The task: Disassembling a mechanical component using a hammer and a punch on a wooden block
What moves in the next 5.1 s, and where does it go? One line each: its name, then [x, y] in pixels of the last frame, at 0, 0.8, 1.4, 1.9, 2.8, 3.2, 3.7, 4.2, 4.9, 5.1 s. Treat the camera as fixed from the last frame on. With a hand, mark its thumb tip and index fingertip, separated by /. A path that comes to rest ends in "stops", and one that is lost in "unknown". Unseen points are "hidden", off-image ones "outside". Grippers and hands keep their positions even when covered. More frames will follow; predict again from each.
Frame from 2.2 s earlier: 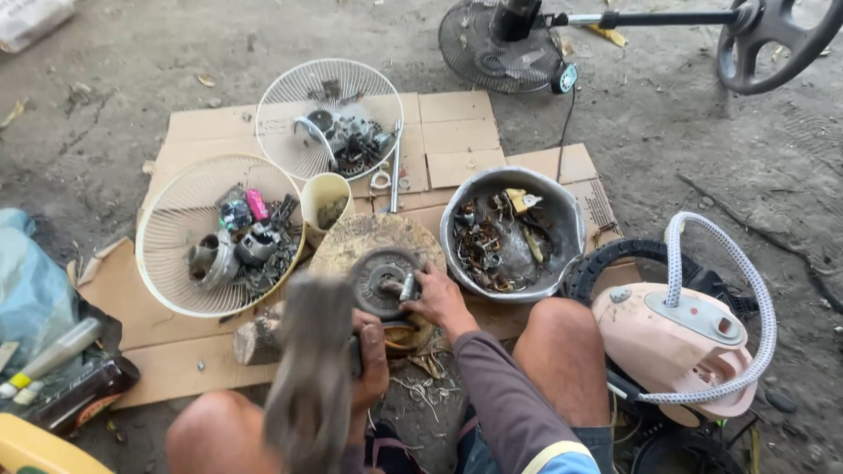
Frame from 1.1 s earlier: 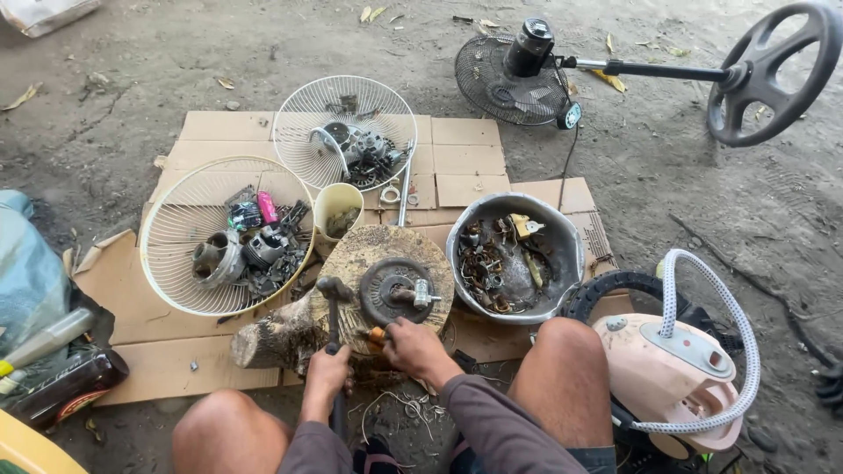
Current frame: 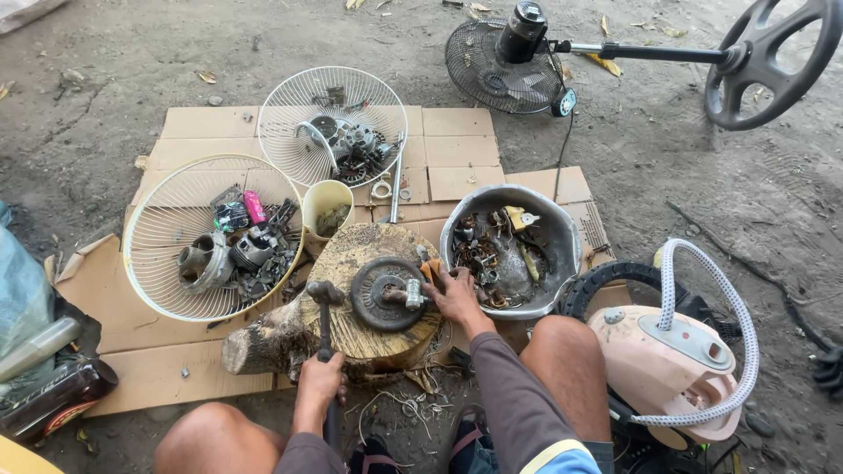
ball-peen hammer: [325, 336] [369, 293] [374, 294] [376, 317] [344, 334] [354, 310] stops
small silver metal component: [410, 295] [408, 300] [406, 298] [403, 296] [409, 303] [403, 300] [391, 314] stops
left hand: [341, 359]/[344, 365] [387, 326]/[378, 303] [378, 332]/[377, 322] [378, 348]/[379, 341] [355, 350]/[349, 343] [375, 325]/[366, 310] [386, 314]/[387, 332] [383, 321]/[390, 336] stops
right hand: [424, 285]/[439, 264] [403, 319]/[411, 281] [404, 321]/[411, 283] [406, 318]/[415, 281] [410, 316]/[414, 281] [416, 290]/[403, 285] [397, 289]/[391, 292] [400, 286]/[393, 301] stops

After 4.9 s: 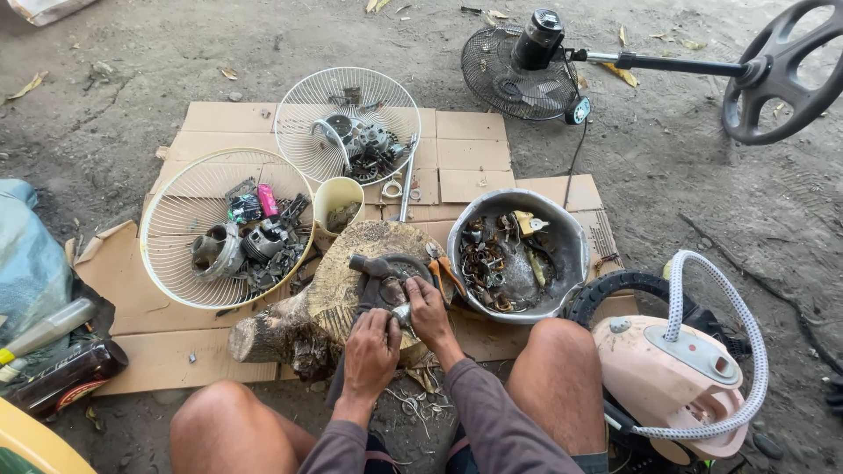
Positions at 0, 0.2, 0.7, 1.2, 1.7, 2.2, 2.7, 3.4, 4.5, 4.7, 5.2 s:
ball-peen hammer: [364, 308] [364, 308] [364, 308] [364, 308] [364, 308] [364, 308] [364, 308] [364, 308] [347, 318] [363, 310] [393, 328]
small silver metal component: [402, 313] [400, 313] [400, 315] [402, 313] [405, 312] [406, 303] [405, 304] [406, 301] [417, 300] [417, 298] [412, 302]
left hand: [394, 322]/[393, 326] [393, 319]/[393, 328] [391, 324]/[389, 326] [390, 321]/[389, 324] [391, 315]/[392, 313] [395, 306]/[395, 307] [389, 303]/[397, 317] [395, 315]/[388, 295] [367, 333]/[358, 334] [371, 338]/[370, 331] [390, 356]/[386, 341]
right hand: [410, 283]/[402, 295] [410, 282]/[401, 295] [410, 283]/[403, 299] [411, 282]/[403, 296] [409, 282]/[401, 285] [417, 275]/[409, 280] [415, 274]/[409, 283] [420, 277]/[412, 284] [425, 305]/[426, 288] [425, 309]/[428, 289] [429, 308]/[424, 297]

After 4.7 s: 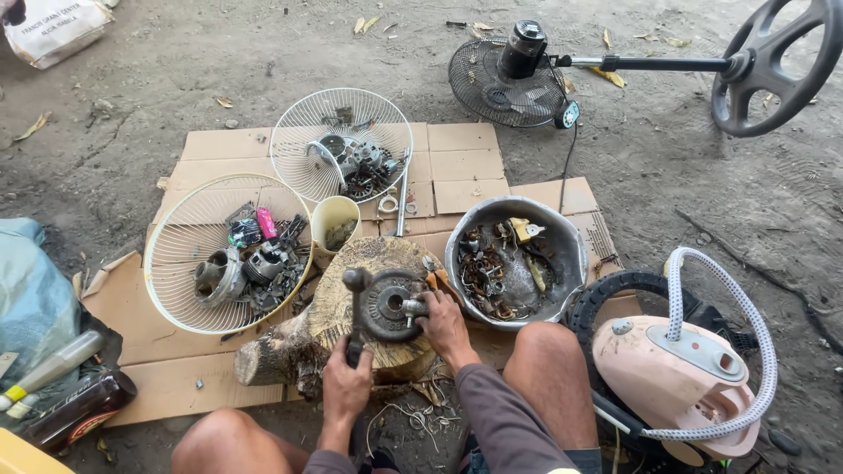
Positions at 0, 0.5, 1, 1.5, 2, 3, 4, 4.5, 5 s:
ball-peen hammer: [356, 323] [385, 338] [342, 361] [379, 347] [375, 345] [386, 343] [376, 332] [392, 342] [361, 337]
left hand: [368, 350]/[366, 343] [387, 367]/[383, 352] [388, 343]/[384, 349] [383, 373]/[378, 366] [377, 375]/[373, 383] [387, 371]/[383, 362] [384, 366]/[385, 363] [393, 367]/[394, 369] [384, 346]/[388, 344]
right hand: [421, 318]/[422, 298] [425, 317]/[419, 307] [424, 318]/[421, 307] [417, 320]/[417, 307] [453, 284]/[463, 272] [424, 314]/[421, 307] stops

